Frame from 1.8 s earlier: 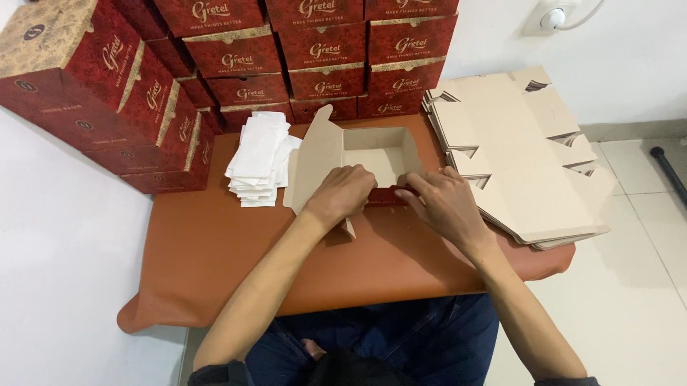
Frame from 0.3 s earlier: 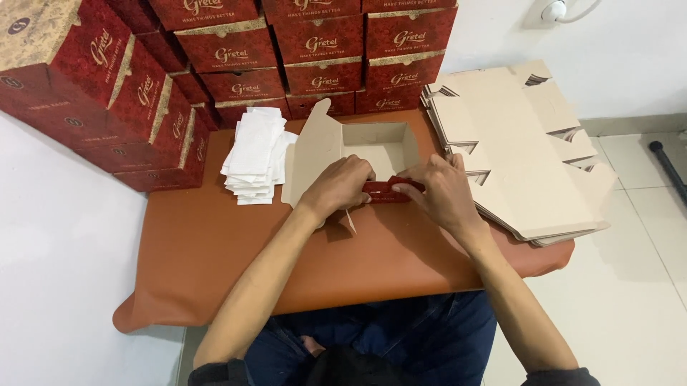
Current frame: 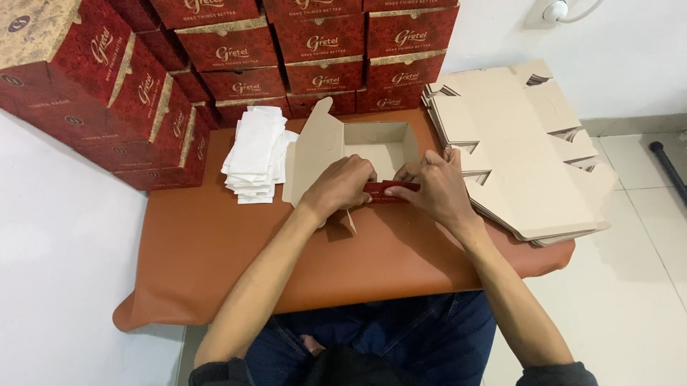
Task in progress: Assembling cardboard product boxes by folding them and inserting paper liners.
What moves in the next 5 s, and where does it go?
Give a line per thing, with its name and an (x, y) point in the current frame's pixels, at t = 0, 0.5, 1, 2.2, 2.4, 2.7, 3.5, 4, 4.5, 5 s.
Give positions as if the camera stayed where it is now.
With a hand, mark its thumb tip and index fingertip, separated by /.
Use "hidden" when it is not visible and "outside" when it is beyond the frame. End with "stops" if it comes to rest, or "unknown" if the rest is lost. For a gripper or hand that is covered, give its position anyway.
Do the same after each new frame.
red and gold cardboard box: (378, 164) (377, 165) (375, 163) (377, 164) (377, 163) (377, 163) (382, 179) (368, 186) (363, 183) (363, 183)
left hand: (366, 200)/(366, 189) (332, 198)/(369, 186) (351, 193)/(352, 183) (360, 192)/(366, 187) (362, 194)/(362, 190) (367, 196)/(364, 193) (361, 206)/(364, 211) (316, 187)/(333, 187) (255, 148)/(234, 142) (256, 164)/(228, 142)
right hand: (390, 191)/(399, 183) (385, 193)/(397, 179) (387, 193)/(396, 181) (387, 197)/(394, 185) (387, 197)/(395, 185) (386, 196)/(394, 187) (405, 163)/(406, 147) (405, 183)/(405, 178) (345, 147)/(347, 139) (275, 131)/(269, 111)

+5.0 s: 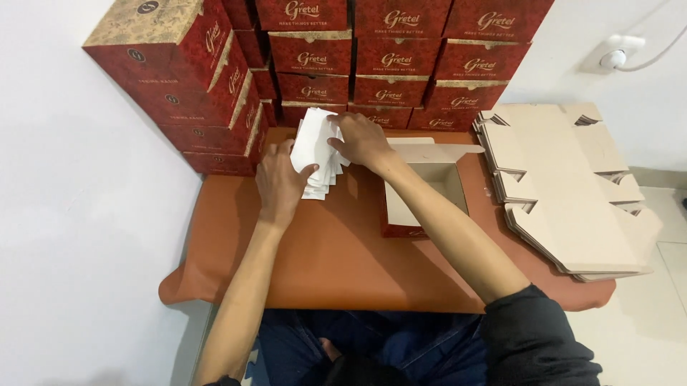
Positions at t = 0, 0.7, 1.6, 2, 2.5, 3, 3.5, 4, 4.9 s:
red and gold cardboard box: (419, 200) (419, 200) (424, 208) (422, 208) (429, 213) (434, 199) stops
white paper liner: (312, 142) (331, 138) (462, 190) (462, 190) (462, 190) (462, 190) (462, 190) (462, 190) hidden
left hand: (315, 169)/(292, 144) (324, 146)/(310, 121) (395, 169)/(399, 161) (372, 146)/(357, 143) (367, 146)/(367, 134) (381, 161)/(384, 146) (392, 186)/(396, 162) (384, 199)/(389, 166) (392, 210)/(399, 160)
right hand: (336, 141)/(331, 121) (346, 123)/(341, 105) (455, 175)/(457, 165) (481, 149)/(475, 147) (492, 161)/(499, 136) (488, 167)/(494, 143) (479, 202)/(487, 150) (476, 199)/(475, 159) (461, 213)/(462, 165)

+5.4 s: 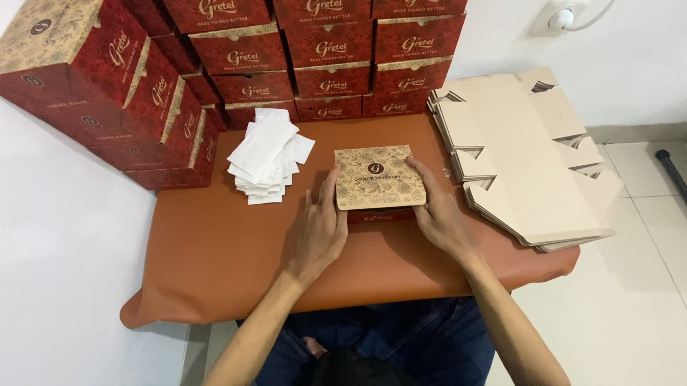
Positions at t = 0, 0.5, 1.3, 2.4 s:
red and gold cardboard box: (379, 184) (377, 184) (365, 186) (372, 160)
left hand: (341, 207)/(341, 161) (343, 209)/(341, 163) (326, 203)/(307, 181) (365, 198)/(359, 195)
right hand: (417, 205)/(403, 156) (414, 207)/(399, 159) (392, 224)/(387, 187) (389, 181)/(391, 174)

